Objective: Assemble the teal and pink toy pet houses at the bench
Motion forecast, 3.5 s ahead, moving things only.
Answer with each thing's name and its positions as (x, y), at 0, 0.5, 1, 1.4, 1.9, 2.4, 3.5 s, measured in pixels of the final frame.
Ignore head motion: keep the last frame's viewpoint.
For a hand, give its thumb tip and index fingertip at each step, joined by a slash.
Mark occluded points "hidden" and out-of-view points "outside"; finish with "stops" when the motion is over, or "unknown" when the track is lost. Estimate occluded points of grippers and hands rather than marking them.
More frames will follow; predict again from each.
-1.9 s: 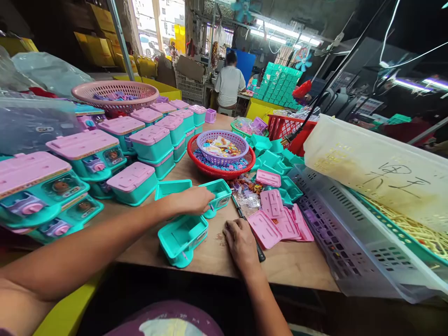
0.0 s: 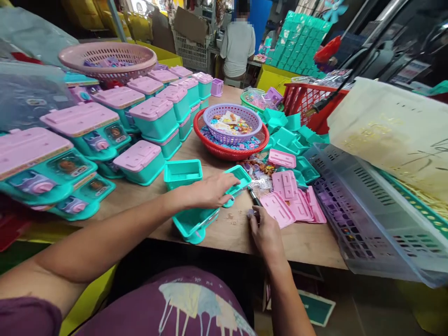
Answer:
teal toy house body: (236, 181) (228, 178) stops
teal toy house body: (183, 174) (182, 177) (189, 177) (189, 175) (192, 175) stops
left hand: (230, 195)/(238, 186) (173, 182)/(172, 185) (193, 166)/(188, 179) (191, 169)/(188, 180) (194, 173)/(191, 180) stops
right hand: (252, 213)/(250, 208) (226, 196)/(226, 188) (198, 175)/(194, 177) (198, 176)/(196, 177) (198, 180)/(198, 182) (204, 183)/(195, 181) (205, 181)/(197, 178)

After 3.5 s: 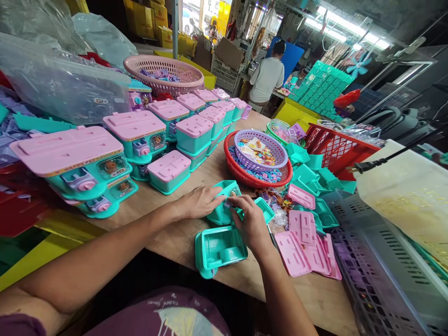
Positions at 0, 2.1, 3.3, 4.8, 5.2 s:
teal toy house body: (264, 210) (264, 210) (252, 199) (255, 210) (264, 225)
teal toy house body: (224, 202) (230, 201) (216, 179) stops
left hand: (224, 197)/(218, 202) (232, 200)/(221, 205) (241, 200)/(245, 191) (245, 212)/(236, 208) (257, 222)/(244, 227)
right hand: (232, 207)/(225, 202) (259, 192)/(254, 193) (276, 196)/(273, 195) (263, 232)/(264, 221) (264, 238)/(269, 224)

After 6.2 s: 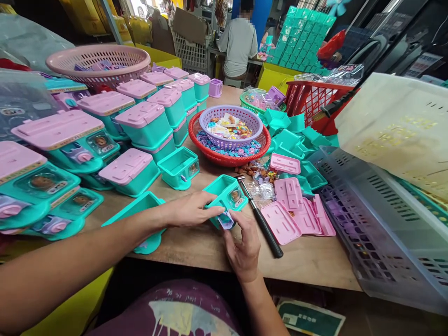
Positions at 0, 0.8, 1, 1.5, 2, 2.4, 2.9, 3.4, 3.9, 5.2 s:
small purple plastic latch: (225, 219) (222, 224) (222, 221) (224, 229) (221, 228) (222, 225) (223, 220) (230, 213) (229, 209) (232, 218)
left hand: (226, 208)/(213, 216) (225, 209)/(215, 219) (223, 205)/(211, 219) (225, 211)/(216, 222) (223, 212)/(213, 224) (225, 211)/(213, 224) (224, 210)/(217, 224) (233, 201)/(227, 216) (229, 200)/(222, 215) (228, 215)/(221, 219)
right hand: (228, 228)/(232, 214) (226, 232)/(228, 219) (227, 231)/(229, 218) (228, 236)/(229, 223) (224, 237)/(226, 224) (226, 232)/(227, 218) (228, 225)/(227, 213) (232, 220)/(235, 206) (231, 218)/(234, 206) (232, 225)/(235, 211)

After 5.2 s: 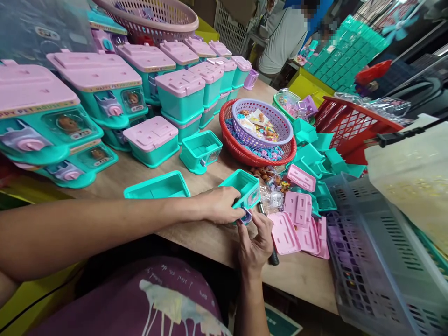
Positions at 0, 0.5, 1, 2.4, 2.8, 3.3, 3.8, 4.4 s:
teal toy house body: (242, 191) (242, 194) (240, 208) (236, 204) stops
small purple plastic latch: (245, 217) (238, 218) (229, 226) (224, 220) (225, 219) (224, 220) (224, 213) (224, 212)
left hand: (244, 213)/(235, 214) (238, 217)/(235, 214) (235, 220)/(225, 223) (224, 225)/(223, 214) (225, 226)/(223, 214) (225, 225)/(223, 213) (221, 225)/(221, 210) (222, 225)/(225, 209)
right hand: (242, 223)/(251, 211) (237, 223)/(241, 215) (236, 228)/(253, 201) (230, 227)/(241, 204) stops

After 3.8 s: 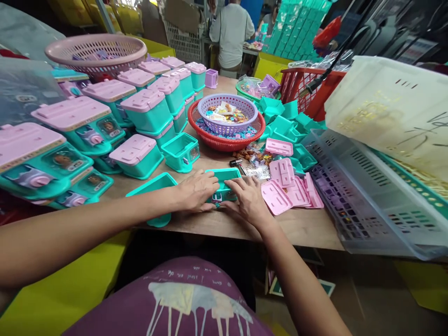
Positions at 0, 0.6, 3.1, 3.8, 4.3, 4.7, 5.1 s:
left hand: (215, 206)/(212, 194) (215, 205)/(214, 192) (235, 141)/(233, 142) (239, 140)/(240, 142) (238, 138)/(239, 133) (213, 199)/(217, 184) (214, 204)/(210, 199)
right hand: (222, 200)/(225, 183) (221, 201)/(227, 185) (236, 133)/(240, 132) (238, 136)/(242, 134) (241, 131)/(243, 129) (245, 193)/(251, 197) (222, 210)/(226, 196)

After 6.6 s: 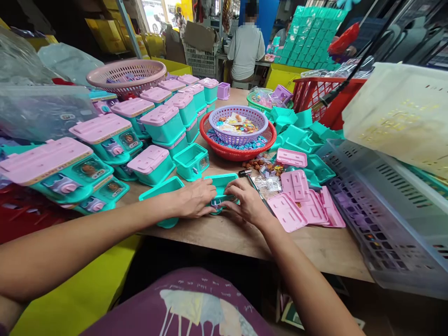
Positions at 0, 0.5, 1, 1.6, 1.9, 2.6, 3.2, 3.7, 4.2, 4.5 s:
teal toy house body: (221, 190) (226, 192) (225, 192) (229, 193) (234, 195) (236, 197) stops
small purple plastic latch: (216, 203) hidden hidden (229, 207) (231, 202) (233, 203) (238, 205) (242, 206) (245, 209) (246, 211)
small pink knob: hidden hidden (245, 217) hidden hidden (239, 206) (238, 208) (242, 209) (243, 211) (245, 212)
left hand: (216, 209)/(211, 202) (215, 207)/(212, 208) (216, 208)/(213, 208) (227, 216)/(223, 208) (238, 210)/(224, 209) (236, 210)/(227, 211) (236, 210)/(225, 211) (237, 213)/(228, 210) (238, 216)/(229, 210) (239, 216)/(230, 210)
right hand: (221, 204)/(224, 197) (240, 209)/(243, 198) (237, 213)/(240, 199) (244, 219)/(242, 219) (247, 219)/(246, 223) (244, 208)/(242, 209) (244, 213)/(241, 211) (246, 213)/(245, 215) (248, 215)/(247, 214) (251, 215)/(248, 215)

